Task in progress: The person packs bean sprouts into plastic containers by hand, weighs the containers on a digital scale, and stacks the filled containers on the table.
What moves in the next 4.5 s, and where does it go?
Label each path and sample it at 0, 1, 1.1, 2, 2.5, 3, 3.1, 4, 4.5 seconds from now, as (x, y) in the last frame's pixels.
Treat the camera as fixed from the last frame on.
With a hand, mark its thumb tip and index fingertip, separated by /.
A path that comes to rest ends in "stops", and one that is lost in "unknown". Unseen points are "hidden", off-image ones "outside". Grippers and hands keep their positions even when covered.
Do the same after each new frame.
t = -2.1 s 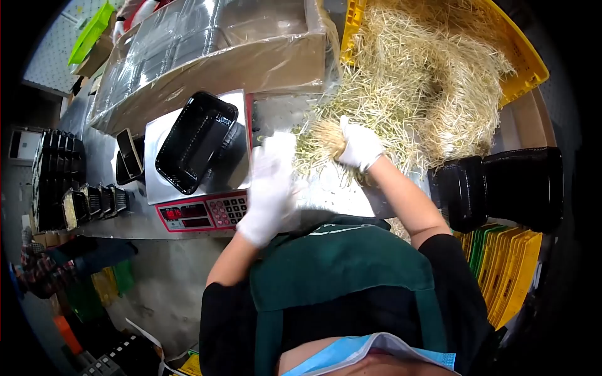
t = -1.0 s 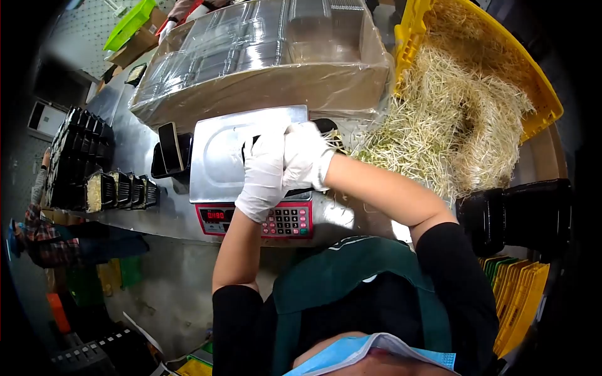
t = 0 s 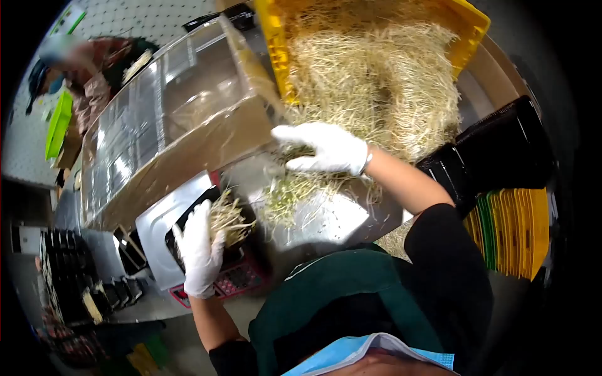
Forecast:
handful of bean sprouts: (218, 224) (205, 229) stops
loose pile of greenish sprout scraps: (306, 174) (320, 158) (315, 162) (328, 193) (328, 200) (333, 201) (330, 197) (330, 202) (323, 198)
left hand: (221, 233)/(208, 207) (278, 192)/(253, 181) (282, 182)/(263, 168) (295, 182)/(297, 171) (295, 171)/(282, 156) (327, 198)/(333, 189) (323, 200)/(332, 189) (325, 194)/(314, 166) (291, 210)/(278, 193)
right hand: (291, 167)/(278, 133) (330, 114)/(346, 99) (318, 140)/(324, 124) (304, 154)/(301, 144) (317, 175)/(310, 167) (307, 148)/(302, 134) (301, 125)/(299, 111) (341, 203)/(347, 173) (357, 189)/(363, 166)

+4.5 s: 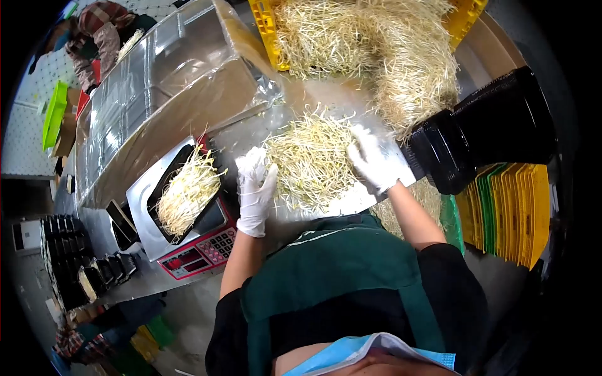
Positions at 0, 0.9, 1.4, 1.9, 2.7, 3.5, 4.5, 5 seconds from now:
left hand: (276, 172)/(262, 153) (305, 162)/(291, 123) (298, 185)/(289, 145) (281, 167)/(268, 143) (287, 146)/(273, 128) (266, 142)/(253, 131) (294, 158)/(291, 129) (300, 187)/(303, 162)
right hand: (348, 152)/(355, 129) (306, 161)/(298, 125) (323, 185)/(310, 140) (341, 157)/(324, 123) (309, 135)/(295, 115) (349, 145)/(336, 107) (323, 163)/(313, 122) (330, 166)/(319, 129)

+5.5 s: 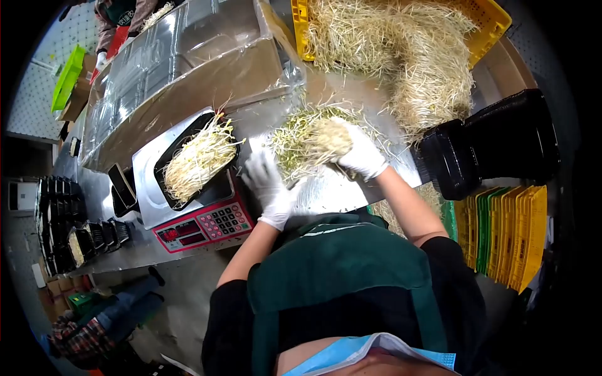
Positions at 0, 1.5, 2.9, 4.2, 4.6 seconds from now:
black plastic tray: (446, 160) (446, 160) (447, 230) (442, 217) (442, 217)
loose pile of greenish sprout scraps: (306, 143) (324, 142) (420, 203) stops
small bundle of bean sprouts: (328, 139) (454, 145) (450, 230) (442, 221) (442, 221)
left hand: (305, 179)/(267, 150) (324, 162)/(291, 127) (406, 242)/(415, 234) (424, 50)/(407, 42) (420, 63)/(406, 52)
right hand: (332, 156)/(324, 125) (298, 103)/(289, 101) (431, 243)/(434, 239) (458, 107)/(441, 114) (455, 99)/(438, 107)

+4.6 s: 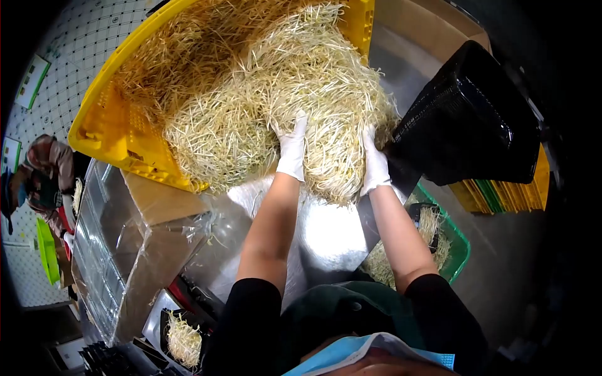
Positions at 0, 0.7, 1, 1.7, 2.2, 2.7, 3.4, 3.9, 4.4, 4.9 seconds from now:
black plastic tray: (423, 228) (423, 228) (423, 228) (426, 234) (428, 232) (430, 196) (437, 227) (371, 170) (362, 193) (362, 193)
small bundle of bean sprouts: (428, 226) (428, 226) (428, 226) (429, 228) (430, 229) (428, 186) (445, 215) (375, 160) (373, 178) (373, 178)
large clump of bean sprouts: (332, 139) (298, 177) (249, 237) (249, 246) (248, 247) (248, 247) (248, 247) (248, 247) (239, 248) (243, 256)
left hand: (303, 114)/(285, 105) (266, 196)/(268, 182) (199, 254)/(197, 242) (296, 294)/(278, 279) (367, 275)/(374, 257) (323, 307)/(328, 300) (413, 243)/(415, 228) (298, 314)/(300, 306) (280, 296)/(286, 293) (259, 288)/(207, 266)
right hand: (367, 124)/(356, 139) (318, 198)/(338, 195) (269, 293)/(277, 278) (404, 261)/(413, 251) (416, 260)/(423, 260) (423, 244)/(430, 244) (427, 266)/(437, 270) (374, 208)/(383, 199) (232, 285)/(208, 249) (272, 266)/(230, 241)

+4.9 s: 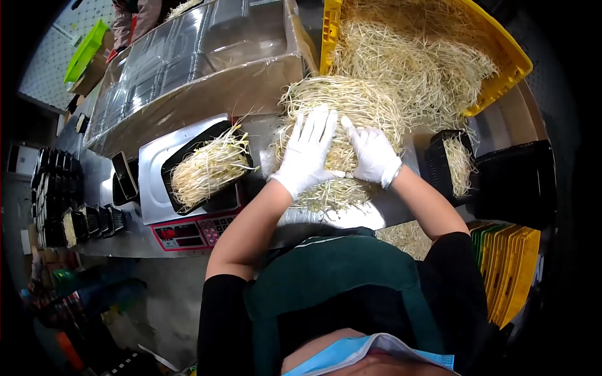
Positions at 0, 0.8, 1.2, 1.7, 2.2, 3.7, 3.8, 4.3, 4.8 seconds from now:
black plastic tray: (207, 167) (207, 167) (209, 174) (204, 174) (223, 169) (207, 182) stops
black plastic tray: (451, 166) (451, 166) (451, 166) (451, 166) (446, 168) (412, 180) stops
small bundle of bean sprouts: (458, 165) (458, 165) (458, 165) (458, 165) (455, 167) (424, 177) stops
large clump of bean sprouts: (339, 141) (326, 139) stops
handful of bean sprouts: (346, 136) (372, 113) (326, 123) (221, 169) (242, 163) (219, 176) (221, 176) (211, 178) (211, 178)
left hand: (341, 171)/(335, 112) (320, 186)/(308, 135) (175, 186)/(175, 169) (216, 198)/(190, 135) (218, 191)/(206, 141) (218, 201)/(193, 145) (218, 202)/(193, 145) (200, 209)/(182, 151) (126, 214)/(114, 198)
right hand: (354, 166)/(346, 120) (392, 130)/(386, 101) (347, 135)/(343, 105) (219, 193)/(198, 136) (432, 179)/(442, 190) (230, 156)/(215, 134) (240, 157)/(228, 135) (325, 159)/(319, 112) (267, 163)/(251, 143)

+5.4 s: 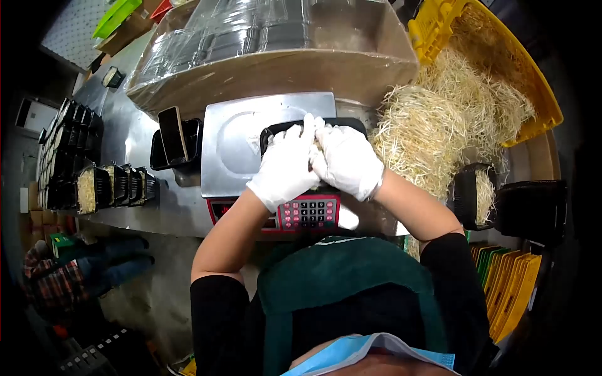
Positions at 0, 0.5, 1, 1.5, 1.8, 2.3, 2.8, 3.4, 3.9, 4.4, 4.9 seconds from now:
black plastic tray: (314, 153) (314, 153) (314, 153) (314, 153) (314, 157) (295, 147) (292, 143) (270, 142) (44, 212) (65, 147) (58, 149)
clear plastic lid: hidden hidden (383, 110) (296, 159) (311, 156) (293, 143) (290, 142) (263, 143) (43, 210) (62, 144) (54, 147)
stack of filled sprout containers: (117, 187) (117, 187) (117, 187) (117, 187) (117, 187) (117, 187) (117, 187) (117, 187) (115, 188) (90, 158) (76, 159)
handful of bean sprouts: (315, 153) (315, 153) (315, 153) (315, 153) (313, 158) (287, 148) (285, 145) (263, 147) (42, 214) (61, 148) (54, 148)
left hand: (318, 164)/(308, 116) (328, 177)/(305, 121) (188, 159)/(160, 137) (248, 131)/(251, 125) (266, 126)/(262, 118) (251, 117)/(255, 116) (255, 159)/(266, 166) (169, 244)/(183, 239) (138, 194)/(150, 194) (133, 150)/(138, 149) (147, 216)/(144, 208)
right hand: (310, 153)/(319, 139) (326, 29)/(323, 12) (403, 102)/(405, 67) (324, 104)/(320, 97) (348, 121)/(344, 114) (306, 129)/(306, 94) (310, 128)/(315, 94) (316, 157)/(287, 137) (68, 202)/(55, 203) (81, 146)/(71, 143) (139, 177)/(126, 138)

